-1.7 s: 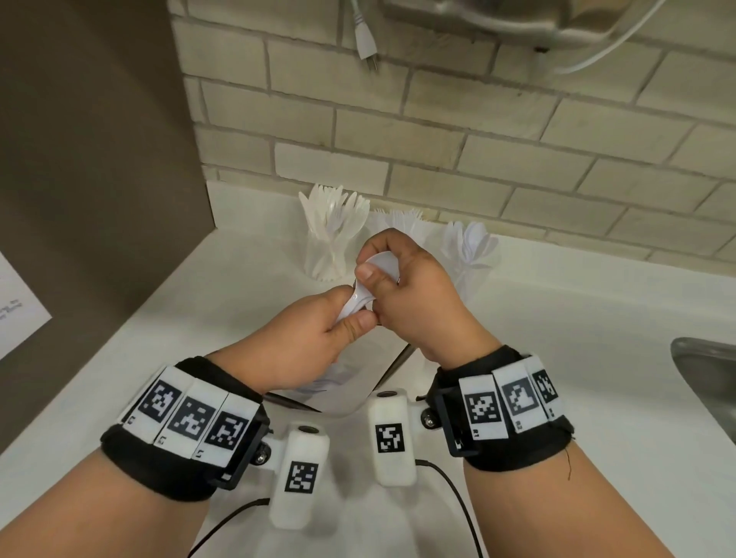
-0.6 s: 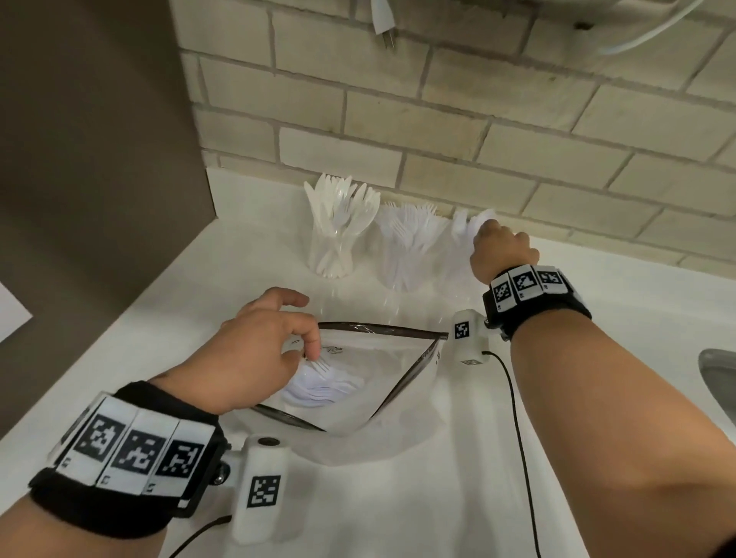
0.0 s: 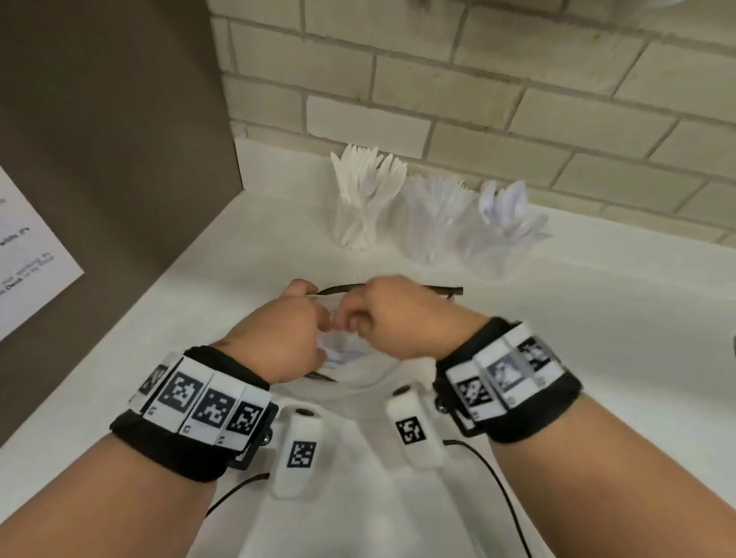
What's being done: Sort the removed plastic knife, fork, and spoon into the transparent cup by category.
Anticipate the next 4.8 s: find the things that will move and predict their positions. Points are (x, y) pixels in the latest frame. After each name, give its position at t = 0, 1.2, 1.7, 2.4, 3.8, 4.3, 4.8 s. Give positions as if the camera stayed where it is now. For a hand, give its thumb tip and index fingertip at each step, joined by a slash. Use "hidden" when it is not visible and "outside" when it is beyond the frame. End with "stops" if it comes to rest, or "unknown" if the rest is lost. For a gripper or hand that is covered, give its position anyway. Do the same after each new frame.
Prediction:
clear plastic zip bag with dark seal: (362, 366) (348, 392) (352, 374) (361, 391) stops
bunch of white plastic cutlery: (342, 349) (336, 352) (437, 291) (389, 300) (320, 264) (314, 282) (282, 288)
white plastic fork: hidden hidden hidden hidden hidden (317, 232) (379, 120)
left hand: (323, 354)/(334, 325) (336, 367)/(332, 330) (297, 403)/(314, 332) (403, 324)/(364, 199) (366, 237)/(352, 268) (366, 250)/(339, 238) (325, 258)/(306, 265)
right hand: (356, 318)/(338, 323) (336, 391)/(361, 377) (392, 286)/(389, 304) (351, 340)/(349, 336) (296, 366)/(296, 360) (305, 191)/(324, 200) (443, 37)/(442, 49)

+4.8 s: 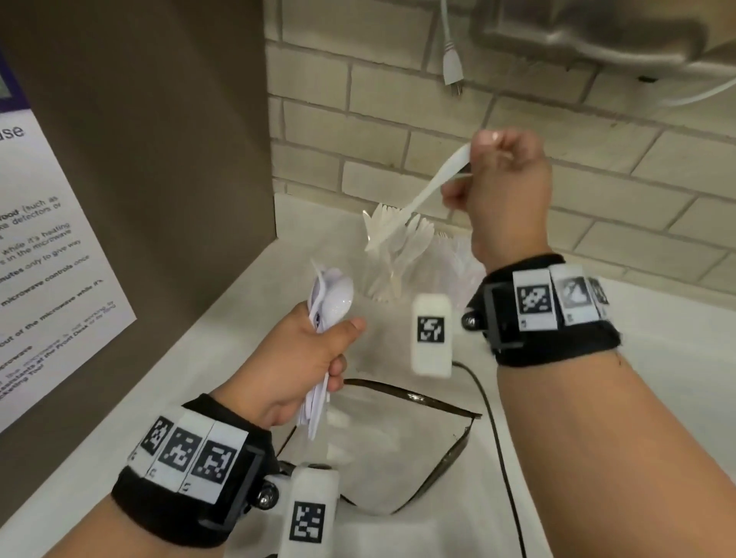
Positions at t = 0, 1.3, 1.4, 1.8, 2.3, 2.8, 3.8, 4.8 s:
bunch of white plastic cutlery: (322, 345) (318, 341) (323, 344) (344, 347) (369, 345) (390, 346) (392, 336) (395, 347)
white plastic fork: (421, 197) (398, 231) (408, 219) (492, 228) hidden hidden hidden hidden
white plastic spoon: hidden hidden hidden hidden hidden hidden (459, 300) (449, 345)
left hand: (365, 319)/(346, 324) (358, 313)/(337, 321) (363, 317)/(342, 324) (389, 324)/(367, 330) (413, 316)/(396, 324) (428, 325)/(425, 325) (410, 323)/(415, 327) (410, 324)/(419, 328)
right hand: (482, 133)/(482, 144) (412, 209)/(407, 209) (436, 184)/(428, 183) (531, 186)/(518, 184) (493, 247)/(487, 212) (408, 294)/(415, 308) (440, 272)/(428, 274) (399, 296)/(398, 302)

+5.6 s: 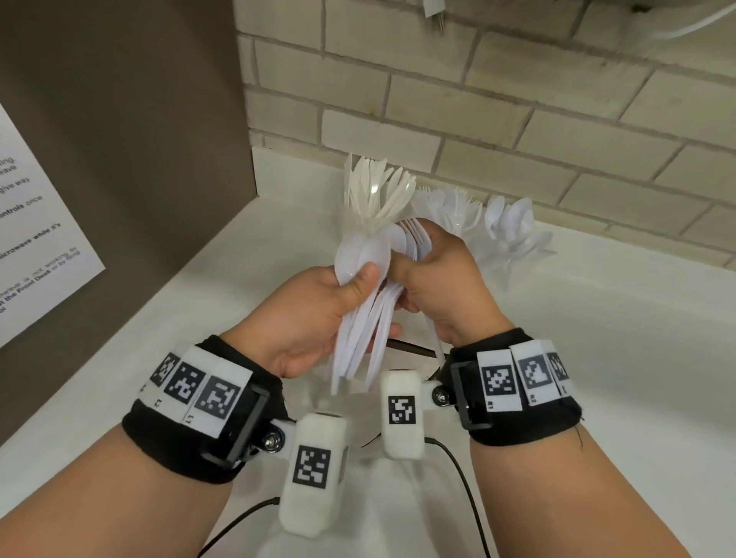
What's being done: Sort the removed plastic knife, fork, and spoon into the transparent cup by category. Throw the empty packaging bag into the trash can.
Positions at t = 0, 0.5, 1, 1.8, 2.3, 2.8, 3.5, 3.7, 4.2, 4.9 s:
clear plastic zip bag with dark seal: (362, 403) (362, 403) (362, 403) (362, 403) (362, 403) (362, 403) (362, 403) (362, 403) (395, 364) (399, 367)
bunch of white plastic cutlery: (366, 299) (353, 309) (322, 288) (357, 281) (439, 339) (443, 347) (472, 311) (571, 215) (514, 225) (507, 233)
white plastic spoon: (427, 282) (422, 283) (504, 158) hidden hidden hidden hidden hidden hidden hidden
left hand: (378, 267)/(399, 287) (380, 271)/(396, 291) (342, 231)/(357, 263) (385, 252)/(399, 268) (480, 326)/(492, 348) (495, 358)/(478, 369) (484, 353)/(468, 345) (426, 363)/(412, 332) (387, 327)/(392, 316) (392, 334)/(392, 321)
right hand: (376, 250)/(381, 240) (376, 244)/(380, 251) (504, 115)/(489, 129) (558, 175)/(542, 152) (456, 286)/(444, 263) (464, 265)/(435, 259) (485, 273)/(496, 254) (604, 191)/(628, 163) (552, 211)/(541, 185) (518, 217)/(521, 209)

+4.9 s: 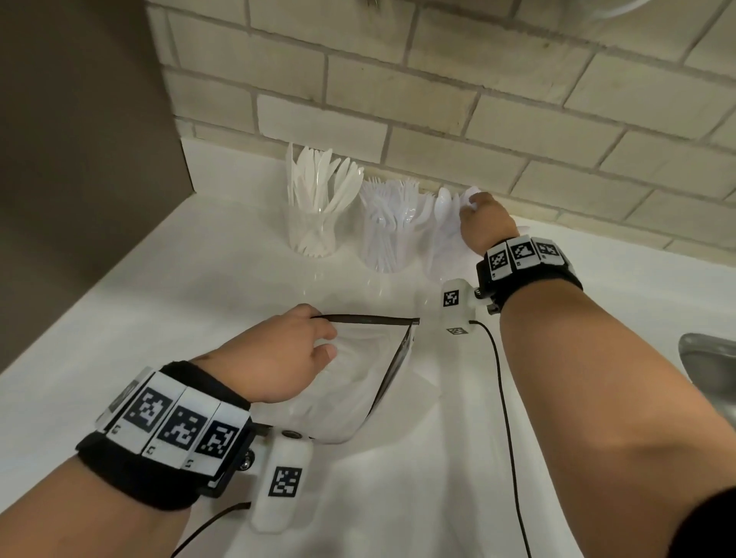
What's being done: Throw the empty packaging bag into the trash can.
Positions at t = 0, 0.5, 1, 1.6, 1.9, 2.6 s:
clear plastic zip bag with dark seal: (347, 377) (323, 356) (335, 382) (342, 339) (320, 343) (262, 546)
left hand: (338, 342)/(341, 327) (294, 293)/(315, 294) (262, 289)/(349, 309) (244, 307)/(260, 291) (226, 308)/(231, 265) (242, 448)/(255, 473)
right hand: (470, 208)/(473, 199) (448, 227)/(445, 222) (354, 322)/(367, 299) (451, 303)/(442, 288) (405, 357)/(417, 304) (374, 414)/(363, 346)

